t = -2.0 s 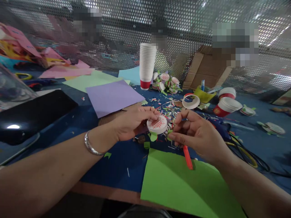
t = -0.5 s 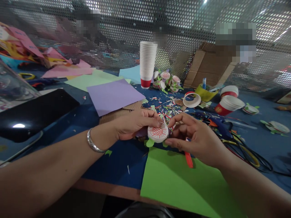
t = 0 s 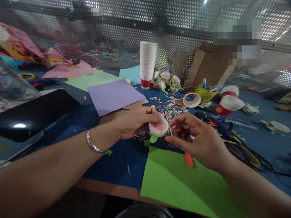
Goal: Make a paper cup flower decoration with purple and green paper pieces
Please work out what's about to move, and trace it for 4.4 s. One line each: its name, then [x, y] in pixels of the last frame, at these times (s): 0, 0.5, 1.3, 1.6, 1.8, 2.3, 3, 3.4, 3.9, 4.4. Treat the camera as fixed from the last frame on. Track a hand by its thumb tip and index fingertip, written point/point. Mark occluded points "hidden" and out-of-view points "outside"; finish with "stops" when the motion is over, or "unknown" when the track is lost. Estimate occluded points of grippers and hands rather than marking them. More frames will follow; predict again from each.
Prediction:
white paper cup base with red pattern: [159, 127] [161, 126] [162, 127] [160, 127] [161, 131] [163, 129] [163, 113] [158, 118] [160, 120] [161, 120]
dark blue hot glue gun: [222, 127] [222, 127] [222, 127] [222, 127] [222, 127] [222, 127] [222, 127] [222, 127] [228, 126] [259, 106]
left hand: [165, 120]/[160, 118] [165, 118]/[160, 119] [166, 119]/[160, 119] [164, 119]/[161, 116] [168, 123]/[163, 120] [171, 128]/[163, 108] [164, 109]/[160, 109] [162, 112]/[160, 112] [166, 115]/[163, 115] [163, 120]/[162, 114]
right hand: [166, 139]/[169, 128] [165, 137]/[166, 132] [165, 137]/[166, 134] [174, 125]/[175, 123] [170, 126]/[172, 127] [171, 131]/[171, 130] [176, 120]/[175, 120] [213, 119]/[216, 121] [217, 123]/[221, 127] [254, 102]/[250, 112]

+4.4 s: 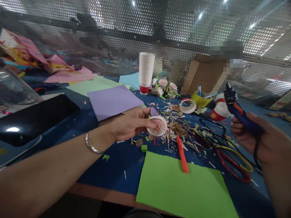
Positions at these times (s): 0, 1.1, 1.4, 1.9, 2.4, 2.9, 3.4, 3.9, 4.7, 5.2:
white paper cup base with red pattern: [157, 126] [154, 116] [154, 128] [155, 133] [156, 135] [155, 134] [155, 135] [155, 135] [154, 134] [154, 129]
dark blue hot glue gun: [241, 114] [250, 111] [227, 116] [208, 123] [208, 133] [210, 137] [211, 139] [212, 141] [212, 141] [215, 142]
left hand: [159, 126]/[158, 120] [157, 118]/[156, 114] [153, 129]/[155, 121] [154, 135]/[159, 125] [158, 138]/[160, 129] [158, 137]/[159, 128] [157, 139]/[160, 130] [158, 140]/[160, 130] [158, 137]/[158, 128] [155, 131]/[156, 122]
right hand: [242, 110]/[239, 119] [257, 109]/[244, 117] [231, 121]/[223, 126] [215, 139]/[201, 141] [199, 149]/[198, 151] [196, 152]/[192, 152] [196, 152]/[191, 147] [198, 154]/[192, 146] [197, 153]/[192, 147] [197, 155]/[198, 152]

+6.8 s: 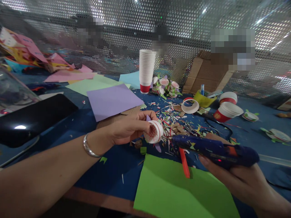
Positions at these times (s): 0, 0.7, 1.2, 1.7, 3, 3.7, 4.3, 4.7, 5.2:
white paper cup base with red pattern: [154, 131] [155, 133] [159, 127] [151, 126] [148, 119] [152, 128] [154, 129] stops
dark blue hot glue gun: [218, 151] [223, 136] [230, 133] [220, 142] stops
left hand: [153, 134]/[154, 124] [156, 135]/[157, 125] [160, 125]/[157, 116] [151, 125]/[152, 114] [148, 117]/[148, 108] [154, 125]/[154, 114] [156, 126]/[155, 116] [157, 127]/[157, 118] [156, 124]/[156, 114]
right hand: [203, 158]/[204, 160] [203, 145]/[202, 146] [218, 127]/[223, 142] [202, 130]/[208, 133] [154, 145]/[149, 149] [161, 136]/[159, 138] [165, 136]/[163, 139] [165, 135]/[165, 134] [167, 130]/[168, 132]

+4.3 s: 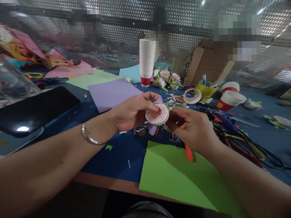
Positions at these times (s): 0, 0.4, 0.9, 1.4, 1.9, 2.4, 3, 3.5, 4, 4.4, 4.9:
white paper cup base with red pattern: [157, 114] [159, 114] [159, 112] [153, 110] [156, 118] [157, 119] [152, 109] [149, 107] [149, 110] [148, 111] [147, 107]
small green paper piece: hidden hidden hidden hidden hidden hidden [159, 119] [155, 117] [153, 121] [151, 123] [151, 120]
left hand: [159, 110]/[158, 101] [161, 111]/[161, 103] [159, 107]/[160, 98] [158, 109]/[158, 97] [164, 113]/[162, 103] [165, 116]/[165, 104] [154, 106]/[156, 95] [148, 104]/[154, 97] [148, 107]/[154, 98] [148, 106]/[154, 100] [148, 101]/[152, 96]
right hand: [168, 122]/[167, 125] [168, 120]/[168, 119] [171, 114]/[172, 116] [163, 126]/[167, 108] [159, 133]/[161, 102] [159, 134]/[160, 105] [162, 124]/[165, 102] [166, 124]/[162, 106] [167, 121]/[165, 112] [168, 124]/[166, 122] [156, 135]/[153, 135]

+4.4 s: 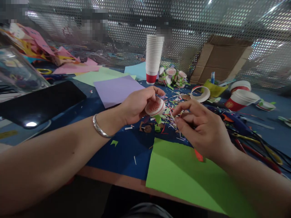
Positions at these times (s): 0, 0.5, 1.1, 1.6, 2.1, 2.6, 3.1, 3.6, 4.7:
white paper cup base with red pattern: [155, 107] [154, 103] [155, 104] [155, 106] [155, 109] [156, 115] [156, 117] [156, 117] [159, 120]
small green paper piece: [158, 119] [158, 115] [158, 116] [155, 118] [154, 121] [153, 128] [152, 128] [151, 129] [157, 136]
small green paper piece: hidden [157, 127] [159, 126] [160, 125] [171, 114] [166, 119] [167, 122] [166, 122] hidden
left hand: [156, 101]/[162, 95] [155, 96]/[160, 91] [155, 97]/[160, 92] [156, 101]/[164, 95] [157, 105]/[166, 99] [160, 113]/[172, 106] [160, 113]/[172, 107] [161, 115]/[172, 108] [165, 116]/[174, 103]
right hand: [176, 120]/[174, 117] [163, 131]/[159, 132] [164, 132]/[161, 135] [168, 127]/[166, 129] [179, 120]/[174, 121] [176, 126]/[169, 125] [174, 127]/[167, 125] [176, 128]/[167, 125] [168, 127]/[169, 113]

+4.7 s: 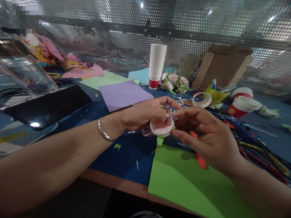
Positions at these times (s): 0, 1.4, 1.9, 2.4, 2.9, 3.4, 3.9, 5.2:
white paper cup base with red pattern: [162, 125] [167, 120] [166, 119] [171, 121] [174, 121] [174, 119] [177, 119] [178, 89]
small green paper piece: [160, 140] [169, 137] [171, 134] [180, 132] hidden hidden hidden hidden
small green paper piece: hidden [183, 124] [182, 121] [183, 117] [181, 111] [178, 106] [179, 106] hidden
left hand: [169, 122]/[177, 109] [173, 116]/[174, 105] [172, 114]/[173, 104] [173, 121]/[175, 103] [178, 120]/[175, 101] [179, 102]/[168, 105] [174, 101]/[166, 105] [180, 92]/[170, 88]
right hand: [171, 132]/[173, 119] [171, 132]/[175, 109] [171, 130]/[176, 108] [185, 111]/[181, 104] [187, 110]/[182, 104] [180, 116]/[182, 105] [181, 114]/[183, 104] [202, 105]/[202, 104]

